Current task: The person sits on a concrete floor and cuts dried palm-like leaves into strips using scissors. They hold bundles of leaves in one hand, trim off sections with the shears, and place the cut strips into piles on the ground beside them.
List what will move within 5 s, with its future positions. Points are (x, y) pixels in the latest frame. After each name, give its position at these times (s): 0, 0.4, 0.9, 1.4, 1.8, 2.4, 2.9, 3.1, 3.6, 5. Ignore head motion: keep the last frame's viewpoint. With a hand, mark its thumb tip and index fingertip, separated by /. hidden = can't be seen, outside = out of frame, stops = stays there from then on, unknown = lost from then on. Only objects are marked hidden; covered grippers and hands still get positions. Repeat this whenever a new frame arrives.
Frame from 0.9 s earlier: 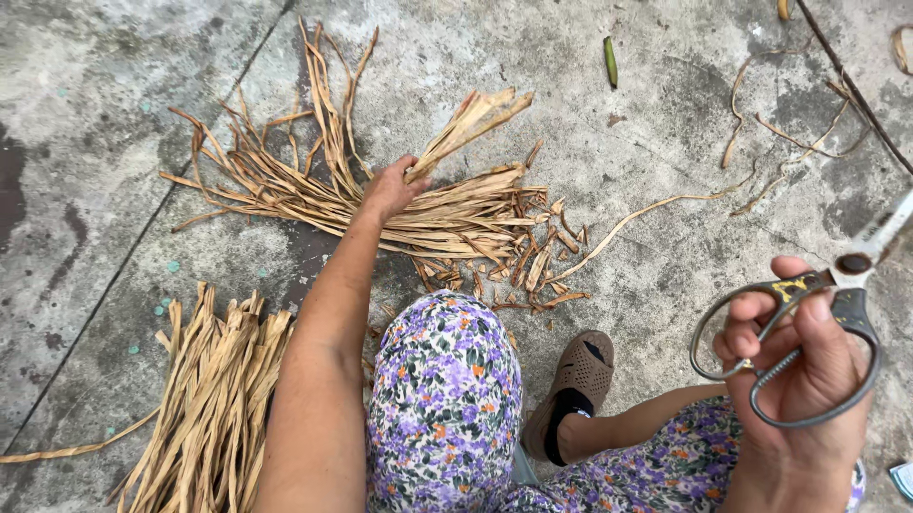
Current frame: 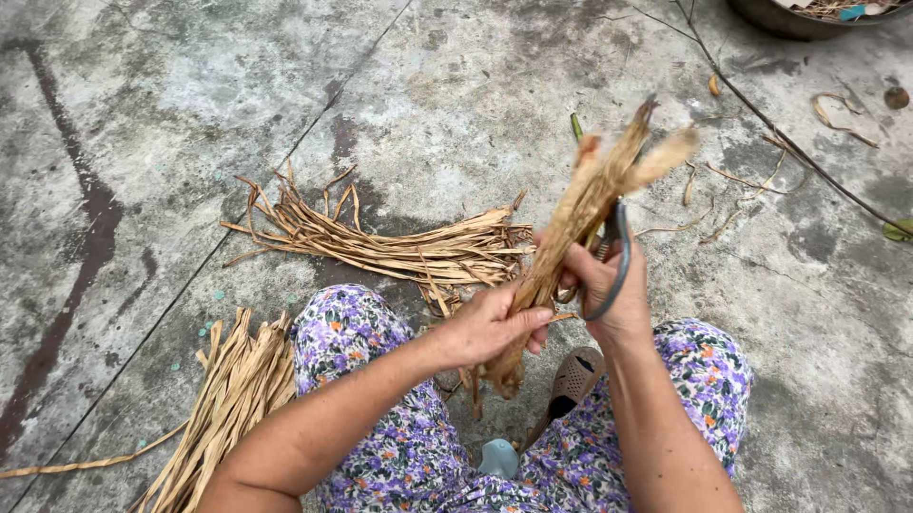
large metal scissors: (611, 235) (574, 215) (594, 209) (603, 210) (601, 214) (591, 218) (586, 226) (593, 230) (571, 236) (579, 238)
small bundle of dried leaves: (549, 264) (521, 265) (517, 280) (509, 288) (492, 289) (490, 285) (491, 293) (488, 290) (485, 293) (486, 282)
left hand: (553, 309)/(558, 283) (540, 276)/(542, 258) (529, 272)/(536, 256) (529, 274)/(537, 259) (519, 273)/(519, 268) (512, 269)/(510, 259) (518, 273)/(517, 256) (519, 273)/(521, 259) (514, 279)/(512, 271) (506, 270)/(503, 262)
right hand: (564, 245)/(576, 214) (522, 262)/(539, 240) (541, 257)/(557, 234) (543, 247)/(570, 219) (544, 256)/(571, 213) (532, 267)/(562, 221) (538, 267)/(557, 224) (536, 265)/(563, 219) (530, 275)/(546, 238) (531, 268)/(548, 233)

